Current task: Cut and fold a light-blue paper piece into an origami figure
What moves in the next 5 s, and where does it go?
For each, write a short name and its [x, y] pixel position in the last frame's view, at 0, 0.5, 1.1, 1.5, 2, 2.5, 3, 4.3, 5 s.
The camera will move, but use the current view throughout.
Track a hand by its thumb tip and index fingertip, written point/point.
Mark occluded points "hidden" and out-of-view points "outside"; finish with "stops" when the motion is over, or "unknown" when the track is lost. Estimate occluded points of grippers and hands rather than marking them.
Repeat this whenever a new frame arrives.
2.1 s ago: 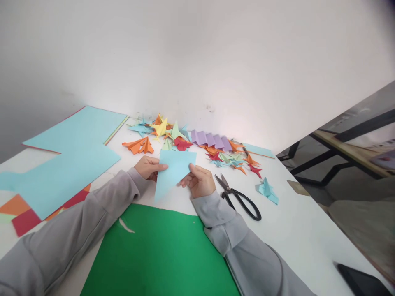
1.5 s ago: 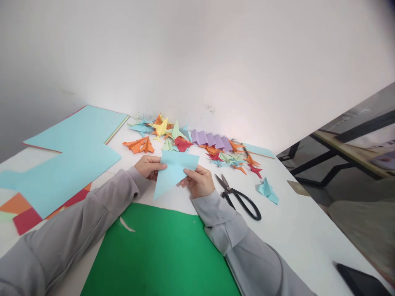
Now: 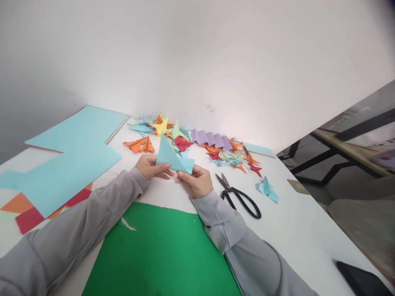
light-blue folded paper piece: [172, 159] [169, 158] [169, 161] [168, 166] [175, 172] [174, 175] [173, 177] [168, 188] [171, 185]
left hand: [173, 165]/[171, 166] [172, 165]/[169, 165] [175, 173]/[171, 170] [174, 175]/[172, 170] [168, 154]/[170, 163] [176, 170]/[169, 166] [176, 168]/[171, 170] [175, 164]/[161, 176] [175, 164]/[166, 177]
right hand: [177, 173]/[179, 170] [179, 168]/[179, 174] [175, 173]/[176, 175] [174, 175]/[174, 172] [186, 170]/[182, 167] [198, 160]/[186, 163] [185, 166]/[183, 168] [173, 182]/[176, 181] [174, 177]/[178, 182]

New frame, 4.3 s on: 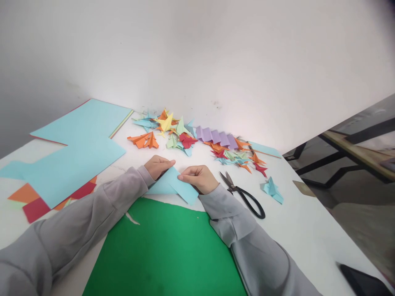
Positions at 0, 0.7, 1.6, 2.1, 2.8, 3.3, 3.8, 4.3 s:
left hand: [181, 161]/[165, 172] [181, 160]/[171, 173] [182, 176]/[175, 178] [178, 165]/[173, 169] [179, 165]/[175, 166] [180, 169]/[175, 170] [181, 171]/[175, 172] [182, 168]/[168, 167]
right hand: [177, 179]/[181, 178] [179, 173]/[182, 178] [179, 175]/[181, 177] [189, 164]/[183, 175] [182, 168]/[180, 171] [182, 169]/[180, 171] stops

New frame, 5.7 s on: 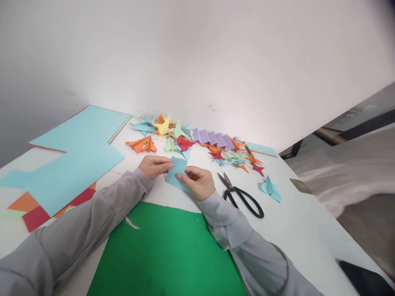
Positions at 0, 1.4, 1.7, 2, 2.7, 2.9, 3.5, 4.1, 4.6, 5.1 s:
light-blue folded paper piece: [177, 172] [180, 175] [181, 175] [178, 174] [178, 172] [178, 174] [175, 150] [182, 161] [182, 160] [184, 158]
left hand: [175, 166]/[176, 163] [176, 174]/[179, 175] [180, 177]/[179, 176] [182, 181]/[178, 174] [178, 175]/[173, 179] [180, 179]/[173, 175] [170, 156]/[167, 158] [182, 173]/[174, 168] [182, 171]/[173, 168] [178, 164]/[169, 158]
right hand: [177, 176]/[177, 171] [186, 172]/[179, 172] [186, 173]/[180, 172] [185, 172]/[179, 172] [186, 172]/[179, 172] [185, 172]/[179, 172] [182, 169]/[197, 159] [177, 170]/[179, 176] [176, 169]/[179, 176] [179, 165]/[183, 172]

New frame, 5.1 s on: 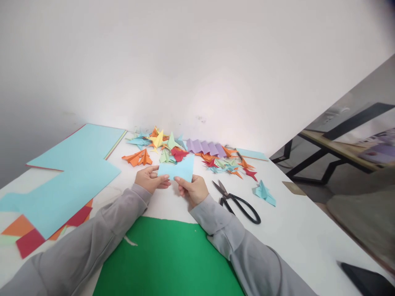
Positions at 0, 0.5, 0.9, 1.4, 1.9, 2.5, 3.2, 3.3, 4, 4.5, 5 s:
light-blue folded paper piece: [179, 169] [179, 169] [178, 173] [172, 170] [169, 167] [179, 172] [178, 175] [178, 175] [183, 173] [186, 172] [181, 174]
left hand: [173, 176]/[165, 170] [164, 166]/[162, 164] [176, 184]/[166, 166] [173, 181]/[161, 166] [169, 176]/[159, 167] [171, 181]/[162, 165] [174, 186]/[165, 164] [173, 186]/[165, 164] [171, 181]/[160, 163] [169, 177]/[162, 163] [172, 182]/[162, 164]
right hand: [174, 177]/[179, 184] [176, 177]/[180, 183] [171, 183]/[174, 189] [176, 183]/[181, 186] [181, 177]/[182, 180] [176, 182]/[179, 187] [171, 186]/[175, 192] [171, 186]/[175, 192] [180, 184]/[184, 188] [183, 182]/[186, 187] [174, 185]/[178, 190]

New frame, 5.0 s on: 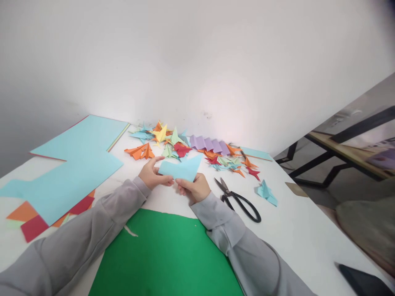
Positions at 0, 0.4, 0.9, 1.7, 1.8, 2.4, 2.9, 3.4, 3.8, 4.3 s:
left hand: [174, 176]/[164, 158] [174, 176]/[164, 159] [166, 165]/[160, 153] [173, 177]/[172, 166] [172, 176]/[171, 167] [171, 174]/[170, 169] [171, 170]/[168, 167] [176, 186]/[176, 184] [177, 182]/[175, 184] [177, 178]/[173, 182]
right hand: [176, 179]/[179, 185] [177, 179]/[181, 184] [187, 167]/[189, 177] [182, 172]/[183, 180] [183, 170]/[183, 180] [186, 168]/[182, 179] [186, 168]/[182, 178] [185, 171]/[185, 182] [177, 180]/[180, 185] [169, 188]/[172, 193]

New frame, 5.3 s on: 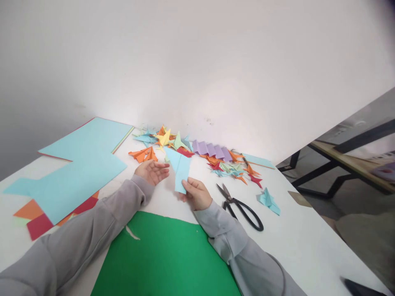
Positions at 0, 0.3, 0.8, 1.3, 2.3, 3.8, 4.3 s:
light-blue folded paper piece: [180, 167] [173, 176] [165, 164] [168, 166] [175, 168] stops
black-handled scissors: [238, 207] [238, 207] [238, 207] [238, 207] [238, 207] [200, 189] [195, 203]
left hand: [160, 161]/[162, 165] [177, 193]/[182, 175] [176, 174]/[174, 170] [177, 189]/[179, 168] [179, 193]/[177, 184] [176, 181]/[166, 168] [174, 177]/[165, 166]
right hand: [182, 181]/[181, 191] [178, 184]/[180, 197] [182, 179]/[175, 191] [182, 179]/[182, 189] [180, 182]/[181, 188] [206, 189]/[196, 182] [207, 191]/[181, 188]

